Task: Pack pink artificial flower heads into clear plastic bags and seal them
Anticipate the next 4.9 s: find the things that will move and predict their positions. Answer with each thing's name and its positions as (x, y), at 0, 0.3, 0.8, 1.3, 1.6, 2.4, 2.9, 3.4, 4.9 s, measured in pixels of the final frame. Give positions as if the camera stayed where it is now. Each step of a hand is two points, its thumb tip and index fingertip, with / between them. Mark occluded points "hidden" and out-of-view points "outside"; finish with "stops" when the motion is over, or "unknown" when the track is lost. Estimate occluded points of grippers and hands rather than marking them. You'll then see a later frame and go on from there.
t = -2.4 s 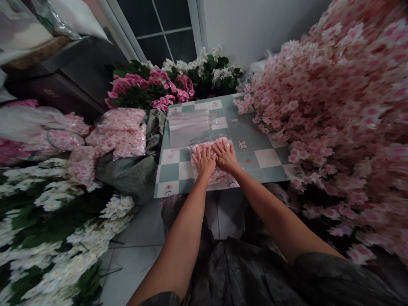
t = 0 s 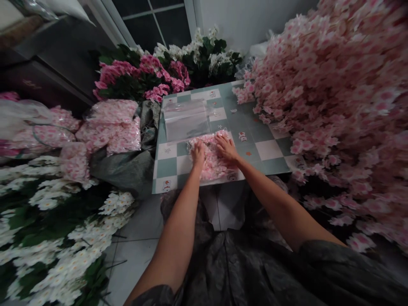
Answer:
clear bag filled with pink flowers: (213, 157) (212, 155) (211, 160) (212, 174) (218, 179) (153, 147) (102, 121) stops
empty clear plastic bag: (186, 120) (186, 120) (186, 120) (186, 120) (186, 120) (186, 120) (186, 120) (182, 120) (203, 136)
left hand: (202, 145)/(203, 140) (218, 162)/(214, 152) (218, 177)/(222, 172) (187, 169)/(198, 174) (203, 183)/(200, 179) unknown
right hand: (218, 146)/(215, 138) (222, 159)/(217, 151) (251, 169)/(244, 170) (241, 175)/(236, 168) (241, 180)/(240, 175) (250, 173)/(247, 171) (302, 157)/(296, 158) (199, 127)/(196, 126) (234, 151)/(230, 154)

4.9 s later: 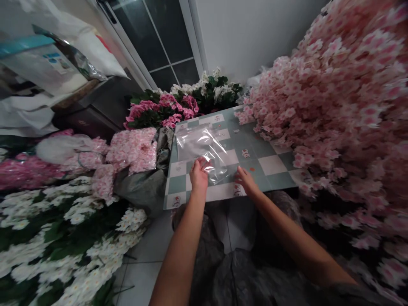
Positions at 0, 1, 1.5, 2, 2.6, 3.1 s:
empty clear plastic bag: (209, 155) (205, 164) (210, 169) (209, 172) (223, 173) (220, 165)
left hand: (198, 158)/(201, 159) (194, 159)/(193, 159) (195, 164)/(197, 166) (206, 178)/(211, 185) (213, 156)/(216, 160) (199, 139)/(203, 145)
right hand: (238, 166)/(235, 169) (226, 155)/(219, 170) (223, 161)/(225, 172) (228, 153)/(227, 169) (229, 162)/(235, 171) (219, 160)/(223, 159)

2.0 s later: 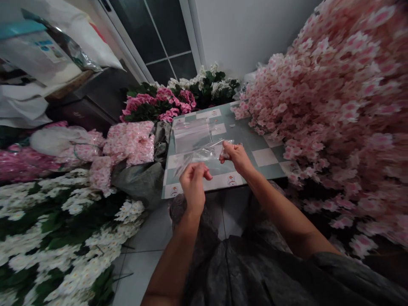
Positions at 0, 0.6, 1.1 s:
empty clear plastic bag: (204, 155) (217, 157) (215, 152)
left hand: (201, 162)/(205, 170) (208, 144)/(211, 149) (195, 129)/(199, 135)
right hand: (222, 141)/(221, 158) (222, 148)/(228, 158) (214, 149)/(217, 148)

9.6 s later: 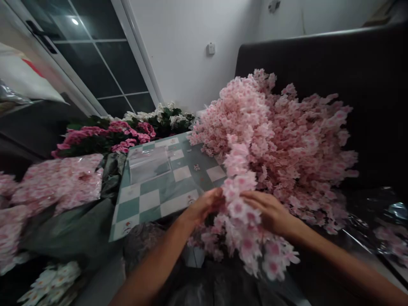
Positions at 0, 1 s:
pink blossom garland: (241, 208) (230, 181)
left hand: (223, 193)/(224, 195) (198, 197)/(193, 205)
right hand: (256, 211)/(237, 204) (262, 125)/(264, 127)

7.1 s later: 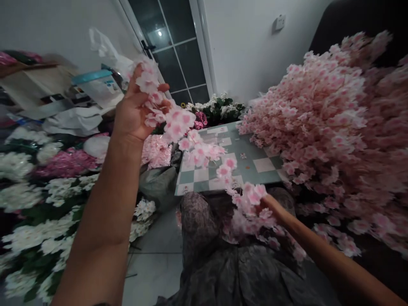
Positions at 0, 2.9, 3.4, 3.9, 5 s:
pink blossom garland: (207, 157) (182, 175) (200, 186) (173, 161) (204, 171)
right hand: (256, 195)/(257, 206) (240, 187)/(242, 192) (222, 154)/(223, 158) (228, 207)/(209, 205) unknown

